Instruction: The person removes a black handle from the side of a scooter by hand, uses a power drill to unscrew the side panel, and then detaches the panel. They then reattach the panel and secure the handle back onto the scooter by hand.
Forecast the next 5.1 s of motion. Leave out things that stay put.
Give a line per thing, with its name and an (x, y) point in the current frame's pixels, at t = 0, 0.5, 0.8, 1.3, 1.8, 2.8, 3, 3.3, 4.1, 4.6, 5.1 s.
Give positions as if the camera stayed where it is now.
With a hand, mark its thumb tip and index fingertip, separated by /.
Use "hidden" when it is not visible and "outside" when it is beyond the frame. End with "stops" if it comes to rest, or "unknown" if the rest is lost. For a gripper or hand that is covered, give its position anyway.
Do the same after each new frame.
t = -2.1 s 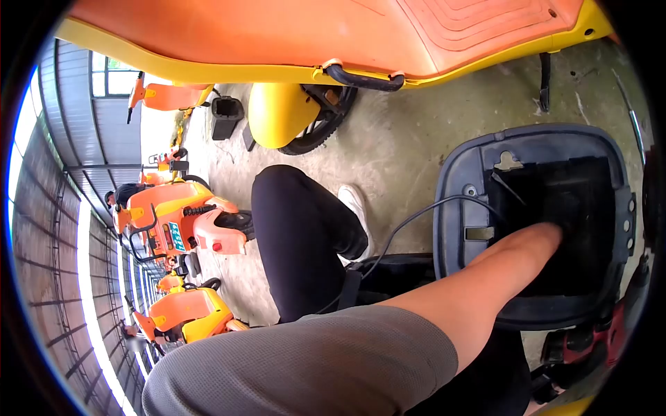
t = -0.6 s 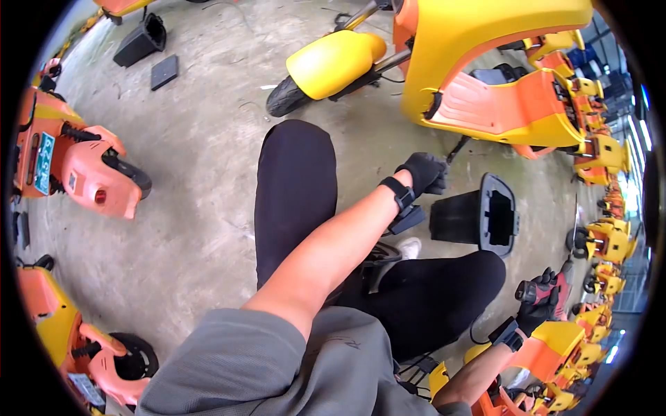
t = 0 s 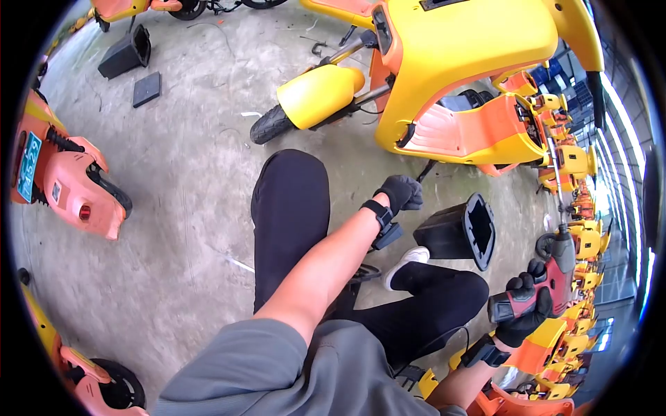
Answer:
red and grey cordless drill with long bit: (555, 277) (499, 254) (483, 250) (474, 242) (458, 228) (459, 229) (458, 230) (455, 232) (450, 236) (457, 229) (452, 234)
left hand: (418, 182)/(421, 186) (409, 148)/(412, 149) (408, 109)/(413, 110) (408, 111)/(414, 111) (387, 96)/(391, 101) (388, 97)/(394, 104) (389, 98)/(394, 106) (389, 96)/(392, 107) (382, 105)/(382, 109) (377, 107)/(376, 114) (379, 109)/(379, 114)
right hand: (545, 288)/(541, 262) (495, 267)/(478, 246) (481, 265)/(465, 244) (476, 256)/(454, 242) (458, 244)/(434, 233) (459, 247)/(438, 233) (458, 248)/(437, 234) (455, 250)/(433, 237) (446, 252)/(427, 239) (458, 245)/(435, 232) (450, 245)/(432, 237)

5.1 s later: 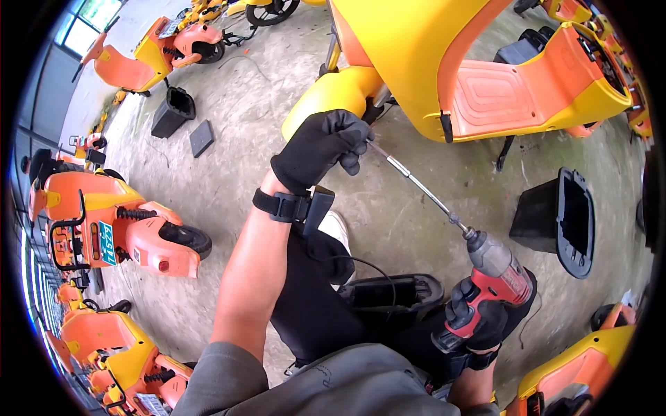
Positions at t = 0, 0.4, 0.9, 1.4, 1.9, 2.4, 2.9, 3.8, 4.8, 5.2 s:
red and grey cordless drill with long bit: (499, 277) (498, 286) (501, 270) (500, 269) (557, 267) (496, 266) (471, 263) (470, 261) (467, 257) (463, 257)
left hand: (360, 130)/(366, 134) (362, 135)/(366, 145) (360, 107)/(377, 123) (348, 93)/(381, 126) (403, 108)/(402, 116) (418, 121)/(405, 83) (428, 114)/(419, 93) (434, 114)/(420, 99) (442, 118)/(425, 104) (453, 130)/(443, 114)
right hand: (490, 296)/(474, 278) (479, 304)/(478, 277) (498, 299)/(477, 274) (497, 294)/(478, 269) (547, 296)/(536, 264) (489, 282)/(479, 261) (469, 273)/(458, 258) (464, 269)/(453, 252) (461, 266)/(452, 250) (454, 265)/(447, 249)

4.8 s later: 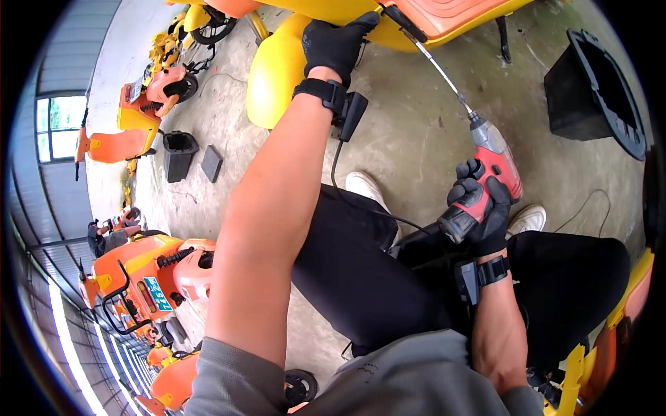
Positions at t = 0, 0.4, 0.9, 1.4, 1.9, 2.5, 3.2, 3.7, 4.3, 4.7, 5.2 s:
red and grey cordless drill with long bit: (495, 162) (490, 165) (484, 174) (484, 169) (483, 163) (483, 162) (486, 161) (486, 162) (489, 159) stops
left hand: (374, 15)/(353, 14) (394, 20)/(378, 13) outside/(367, 8) (383, 1)/(365, 4) (389, 29)/outside outside outside outside outside (374, 2)/outside outside
right hand: (492, 177)/(474, 161) (483, 179)/(467, 162) (472, 184)/(460, 161) (475, 181)/(460, 160) (473, 183)/(458, 161) (472, 175)/(457, 158) (477, 173)/(459, 156) (474, 177)/(460, 151) (476, 175)/(464, 158) (481, 172)/(467, 147) (479, 170)/(465, 152)

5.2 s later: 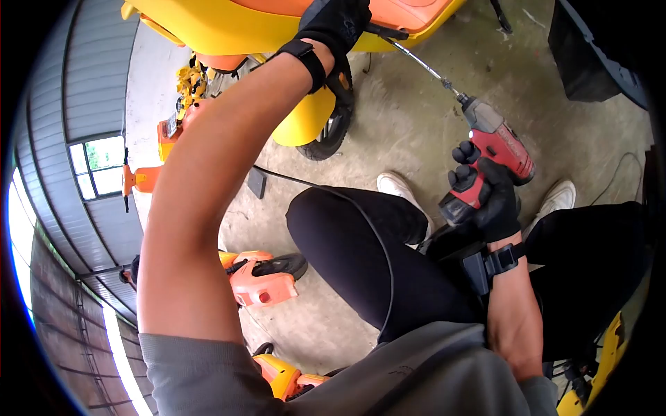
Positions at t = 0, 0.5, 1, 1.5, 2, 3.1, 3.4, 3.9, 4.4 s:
red and grey cordless drill with long bit: (496, 145) (479, 150) (453, 148) (427, 145) (436, 167) (514, 91) (517, 100) stops
yellow scooter fairing panel: (229, 29) (229, 29) (229, 29) (229, 29) (284, 61) (272, 20) (285, 16) (293, 25) (274, 38)
left hand: (349, 12)/(347, 3) (349, 76)/(348, 79) (364, 38)/(346, 35) (369, 37)/(349, 34) (371, 35)/(350, 37) (369, 42)/(355, 35) (393, 38)/(363, 29) (388, 35)/(368, 31) (374, 52)/(350, 47)
right hand: (484, 160)/(470, 144) (482, 158)/(468, 145) (483, 158)/(468, 143) (479, 160)/(463, 145) (506, 180)/(491, 162) (533, 105)/(531, 91) (532, 120)/(532, 102) stops

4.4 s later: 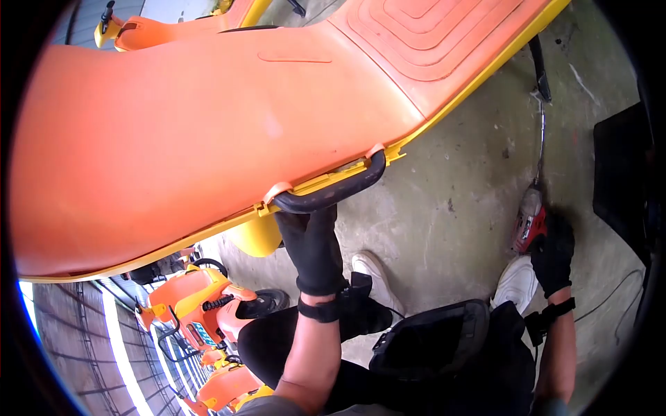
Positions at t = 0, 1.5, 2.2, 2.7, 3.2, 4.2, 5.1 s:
red and grey cordless drill with long bit: (532, 223) (532, 223) (533, 221) (573, 301) hidden hidden (462, 392)
yellow scooter fairing panel: (172, 248) (223, 241) (201, 221) (141, 230) (141, 230) (141, 230) (233, 236)
left hand: (328, 198)/(299, 177) (306, 204)/(326, 164) (308, 201)/(313, 179) (412, 289)/(416, 271) outside (330, 415)/(350, 396) (268, 207)/(282, 173)
right hand: (542, 238)/(551, 212) (376, 234)/(377, 197) (534, 239)/(547, 207) (558, 336)/(565, 294) unknown

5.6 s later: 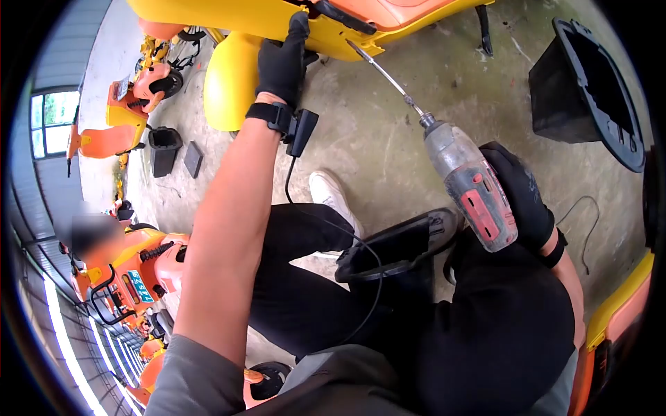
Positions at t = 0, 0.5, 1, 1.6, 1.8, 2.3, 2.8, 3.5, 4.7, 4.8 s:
red and grey cordless drill with long bit: (470, 184) (468, 174) (470, 171) (488, 150) (487, 155) (482, 158) (471, 174) (469, 175) (462, 173) (462, 174)
yellow scooter fairing panel: (245, 18) (218, 10) (211, 9) (207, 6) (206, 5) (205, 7) stops
left hand: (307, 16)/(304, 19) (300, 14)/(304, 26) (298, 17)/(300, 25) (298, 15)/(302, 22) (298, 15)/(302, 22) (298, 16)/(303, 24) (288, 16)/(310, 17) stops
right hand: (479, 190)/(478, 161) (475, 181)/(473, 150) (475, 195)/(473, 148) (471, 179)/(467, 153) (470, 181)/(465, 162) (468, 189)/(461, 161) (475, 219)/(469, 154) (459, 226)/(461, 162) (464, 198)/(459, 145) (463, 201)/(457, 149)

